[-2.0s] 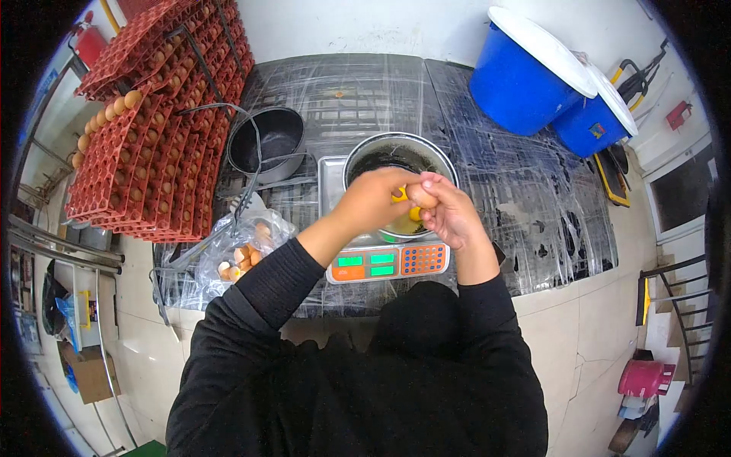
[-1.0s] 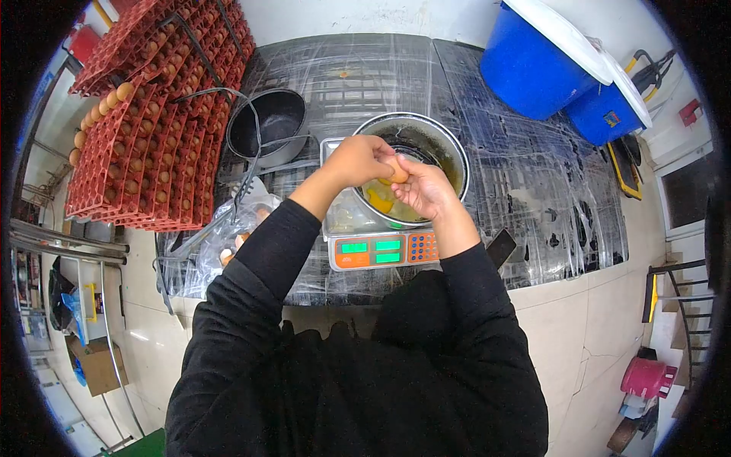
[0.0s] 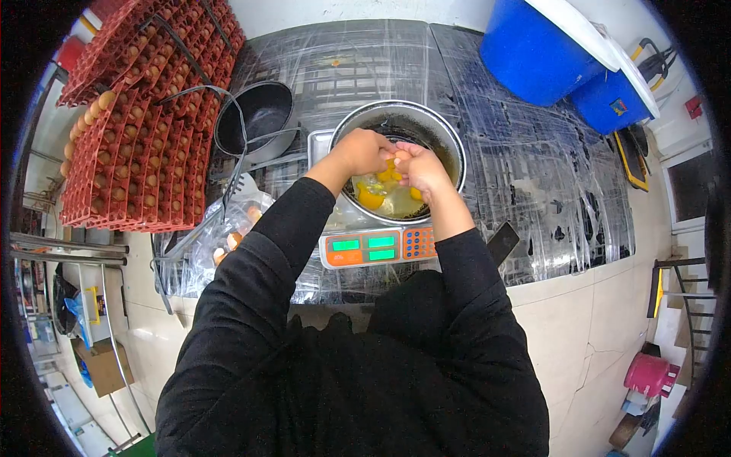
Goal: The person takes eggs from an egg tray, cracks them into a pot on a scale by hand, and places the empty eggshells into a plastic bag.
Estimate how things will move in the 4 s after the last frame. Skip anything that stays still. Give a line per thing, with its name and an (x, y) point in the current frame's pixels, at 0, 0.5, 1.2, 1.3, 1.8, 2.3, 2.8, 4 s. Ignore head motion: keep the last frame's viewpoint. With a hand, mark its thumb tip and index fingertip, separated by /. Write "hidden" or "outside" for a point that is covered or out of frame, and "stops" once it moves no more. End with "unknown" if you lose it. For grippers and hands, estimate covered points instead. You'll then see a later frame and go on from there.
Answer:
brown egg: (392, 158) (329, 170) hidden hidden hidden hidden hidden hidden
brown egg: (106, 99) (106, 99) (106, 99) (108, 93) (175, 149) (430, 212) (401, 166) (393, 162)
left hand: (381, 164)/(390, 150) (212, 204)/(203, 195) (96, 111)/(89, 108) (103, 98)/(95, 104) (156, 164)/(149, 147) (326, 259)/(316, 225) (398, 183)/(402, 146) (388, 171)/(398, 153)
right hand: (396, 158)/(393, 149) (316, 184)/(328, 157) (214, 284)/(219, 262) (214, 277)/(220, 254) (184, 209)/(169, 171) (419, 214)/(431, 191) (397, 153)/(399, 153) (398, 155)/(395, 152)

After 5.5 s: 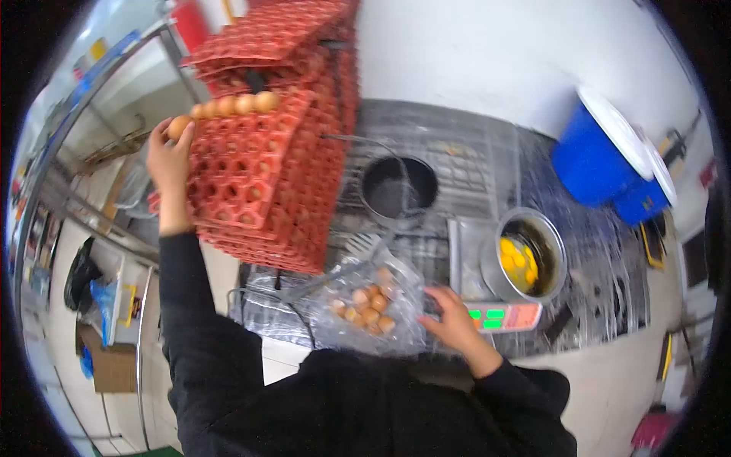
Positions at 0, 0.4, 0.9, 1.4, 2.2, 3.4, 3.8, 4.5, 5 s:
brown egg: (163, 137) (479, 316) (552, 293) (537, 287) (400, 305) (530, 247) (477, 287) hidden hidden
brown egg: (265, 102) (265, 102) (265, 102) (265, 102) (265, 102) (265, 102) (265, 102) (265, 102) (347, 192)
left hand: (194, 130)/(176, 126) (484, 329)/(471, 306) (528, 326)/(520, 309) (535, 310)/(535, 284) (395, 313)/(395, 291) (527, 251)/(530, 239) (419, 277)/(402, 263) (207, 125)/(190, 123) (267, 86)/(252, 87)
right hand: (420, 321)/(427, 291) (476, 332)/(481, 314) (549, 293)/(558, 281) (544, 280)/(532, 276) (406, 291)/(396, 300) (531, 251)/(529, 241) (476, 296)/(472, 275) (449, 332)/(450, 311) (462, 335)/(467, 318)

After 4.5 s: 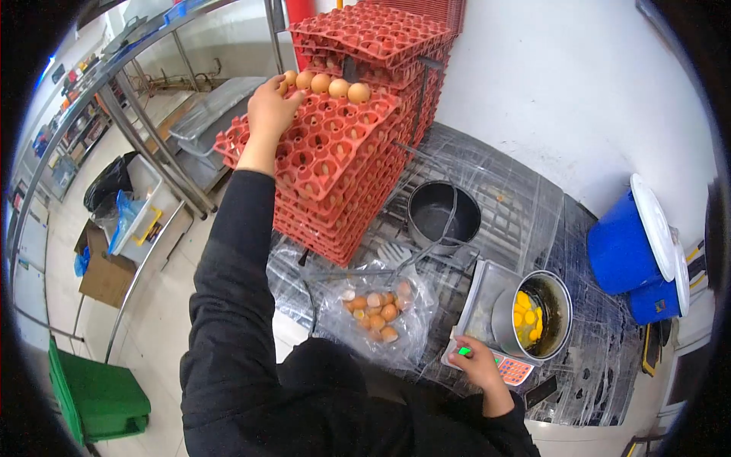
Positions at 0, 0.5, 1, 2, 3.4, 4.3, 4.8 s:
brown egg: (359, 93) (410, 195) (473, 366) (518, 351) (388, 317) (401, 322) (400, 326)
left hand: (304, 92)/(287, 84) (365, 80)/(351, 75) (480, 377)/(479, 344) (493, 371)/(499, 342) (379, 314)/(385, 302) (394, 328)/(396, 303) (396, 338)/(399, 312)
right hand: (447, 358)/(455, 340) (459, 363)/(468, 351) (458, 372)/(479, 355) (524, 345)/(514, 335) (399, 304)/(385, 313) (426, 308)/(395, 314) (426, 309)/(395, 313)

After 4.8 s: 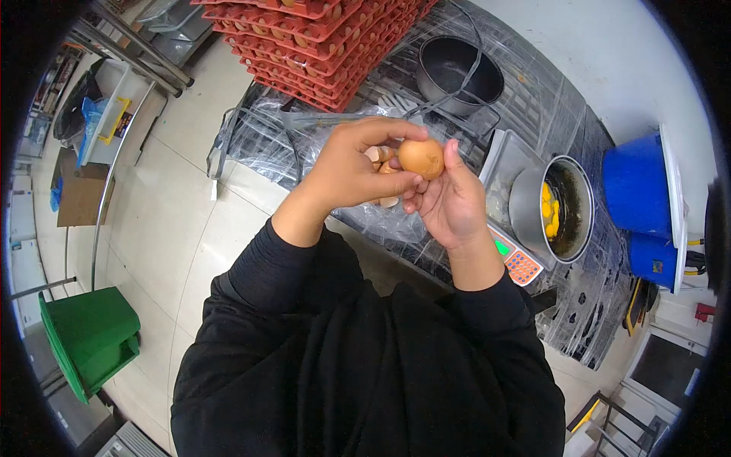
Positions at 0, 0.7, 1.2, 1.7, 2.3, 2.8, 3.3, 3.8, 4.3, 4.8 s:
brown egg: (420, 158) (417, 150) (411, 144) (405, 138) (360, 144) (362, 133) (369, 133) stops
brown egg: outside outside outside outside outside outside outside outside outside (523, 220)
left hand: (411, 179)/(418, 139) (415, 173)/(419, 133) (418, 168)/(418, 125) (410, 162)/(405, 115) (368, 155)/(363, 142) (367, 137)/(366, 126) (295, 43)/(282, 27) outside outside (542, 245)/(538, 198)
right hand: (459, 141)/(410, 142) (439, 160)/(442, 141) (443, 151)/(439, 142) (445, 146)/(443, 140) (414, 170)/(416, 166) (413, 194)/(412, 194) (415, 192)/(410, 181) (460, 232)/(456, 220) (474, 259)/(480, 246) (502, 232)/(551, 217)

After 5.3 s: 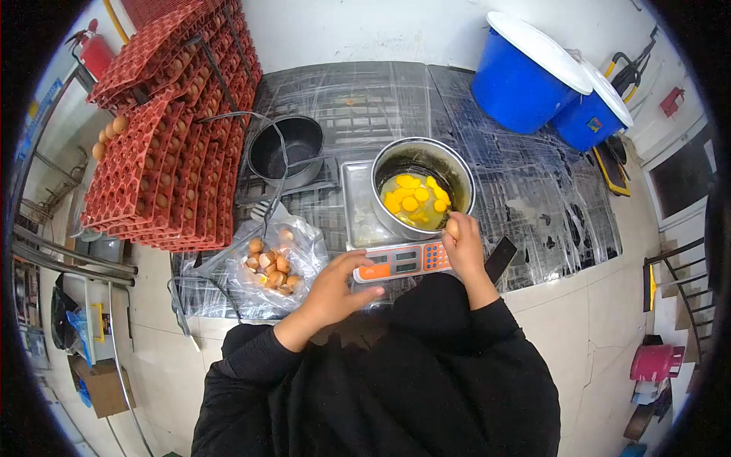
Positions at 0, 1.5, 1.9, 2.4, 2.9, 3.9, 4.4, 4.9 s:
brown egg: (453, 227) (264, 263) (315, 223) (421, 185) (421, 183) hidden hidden hidden
brown egg: (98, 151) (98, 151) (98, 151) (98, 151) (98, 151) (98, 151) (96, 131) (349, 266)
left hand: (379, 292)/(369, 264) (248, 271)/(249, 256) (311, 228)/(304, 217) (420, 187)/(412, 177) (412, 187)/(411, 175) (89, 156)/(82, 156) (90, 132)/(81, 134) (323, 299)/(308, 261)
right hand: (448, 233)/(455, 213) (251, 252)/(250, 260) (311, 214)/(304, 215) (424, 175)/(412, 176) (424, 189)/(421, 180) (276, 278)/(276, 253) (308, 268)/(322, 244) (329, 271)/(333, 246)

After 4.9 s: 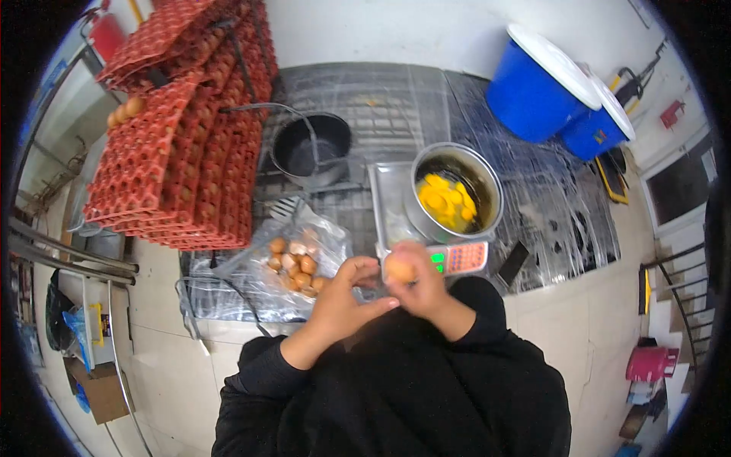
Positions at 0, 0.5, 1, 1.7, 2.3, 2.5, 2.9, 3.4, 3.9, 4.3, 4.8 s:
brown egg: (400, 268) (476, 230) (457, 223) (313, 268) (306, 262) (308, 261) (405, 203) (451, 190) (404, 217) hidden hidden
left hand: (391, 303)/(371, 265) (378, 289)/(365, 266) (358, 284)/(346, 262) (298, 284)/(300, 259) (291, 283)/(290, 257) (297, 278)/(293, 253) (415, 214)/(404, 197) (458, 198)/(457, 182) (351, 220)/(333, 209) (172, 222)/(167, 215) (136, 98)/(125, 107)
right hand: (391, 275)/(399, 250) (473, 233)/(482, 216) (456, 221)/(448, 212) (301, 260)/(297, 267) (297, 255)/(293, 264) (301, 255)/(297, 262) (408, 196)/(398, 198) (461, 188)/(453, 185) (404, 226)/(405, 207) (297, 278)/(296, 254) (351, 285)/(362, 270)

